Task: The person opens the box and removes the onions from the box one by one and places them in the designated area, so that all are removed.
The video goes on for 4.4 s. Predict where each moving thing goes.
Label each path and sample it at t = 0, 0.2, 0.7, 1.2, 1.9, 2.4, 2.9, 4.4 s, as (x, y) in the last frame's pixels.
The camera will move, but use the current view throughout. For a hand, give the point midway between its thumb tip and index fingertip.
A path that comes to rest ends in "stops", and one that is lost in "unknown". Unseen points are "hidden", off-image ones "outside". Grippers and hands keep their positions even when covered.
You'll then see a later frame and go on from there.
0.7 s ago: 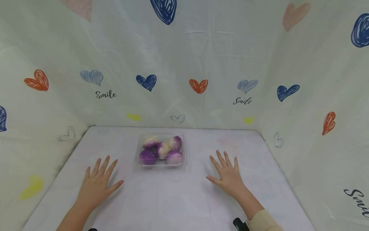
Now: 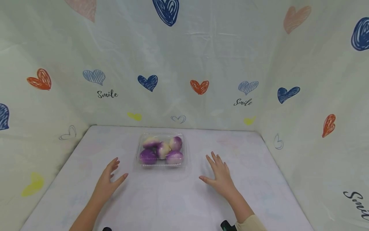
clear plastic clamshell box: (161, 151) (161, 151) (161, 151) (163, 151) (169, 154) stops
purple and white onion: (174, 158) (174, 158) (174, 158) (176, 157) (184, 155) stops
left hand: (119, 167) (123, 168) (130, 168) (133, 169) (147, 178) (157, 182) stops
right hand: (202, 168) (198, 168) (187, 171) (176, 171) (166, 178) (164, 183) stops

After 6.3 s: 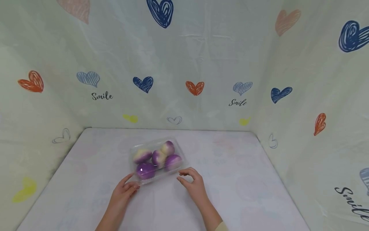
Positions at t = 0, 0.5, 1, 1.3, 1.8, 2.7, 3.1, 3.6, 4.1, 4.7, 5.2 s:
clear plastic clamshell box: (157, 160) (152, 159) (150, 157) stops
purple and white onion: (174, 162) (168, 164) (165, 165) (163, 164) (161, 164) (158, 167) stops
left hand: (132, 181) (124, 178) (121, 171) (118, 171) (122, 177) (150, 184) (159, 186) (162, 182) (162, 181) (160, 180) (157, 180)
right hand: (175, 177) (180, 172) (173, 173) (171, 173) (165, 178) (162, 180) (164, 179) (164, 179) (163, 178) stops

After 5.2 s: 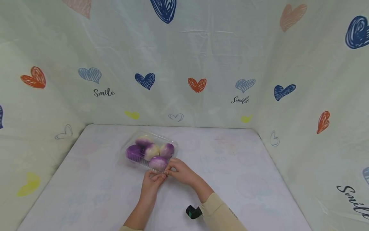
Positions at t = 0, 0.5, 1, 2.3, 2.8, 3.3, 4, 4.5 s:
clear plastic clamshell box: (150, 152) (150, 153) (148, 157) (147, 162) stops
purple and white onion: (158, 164) (158, 164) (159, 167) (160, 172) (160, 173) stops
purple and white onion: (167, 151) (166, 151) (165, 152) (164, 156) stops
left hand: (158, 176) (158, 177) (148, 179) (116, 178) (119, 176) stops
right hand: (163, 175) (163, 176) (165, 177) (169, 178) (169, 179) (171, 174) (174, 156) (175, 144)

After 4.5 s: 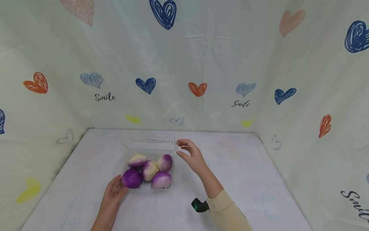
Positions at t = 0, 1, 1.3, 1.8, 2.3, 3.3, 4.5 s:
right hand: (175, 148) (175, 137) (173, 134) (171, 131) (170, 128) (169, 133) (171, 144)

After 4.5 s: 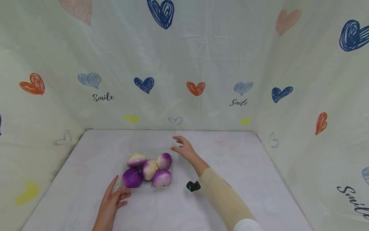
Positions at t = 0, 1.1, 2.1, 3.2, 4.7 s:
purple and white onion: (162, 178) (162, 178) (162, 178) (162, 178) (179, 160)
right hand: (169, 143) (162, 158) (159, 174) (159, 179) (178, 158)

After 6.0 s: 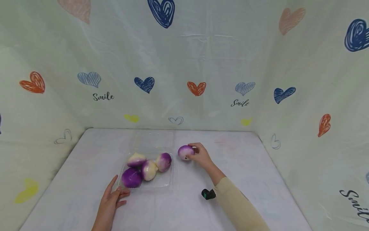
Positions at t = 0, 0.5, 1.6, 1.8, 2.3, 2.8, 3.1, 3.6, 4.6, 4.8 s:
right hand: (186, 152) (184, 151) (182, 152) (181, 153) (179, 155) (180, 155) (179, 154) (170, 155) (159, 162) (157, 162)

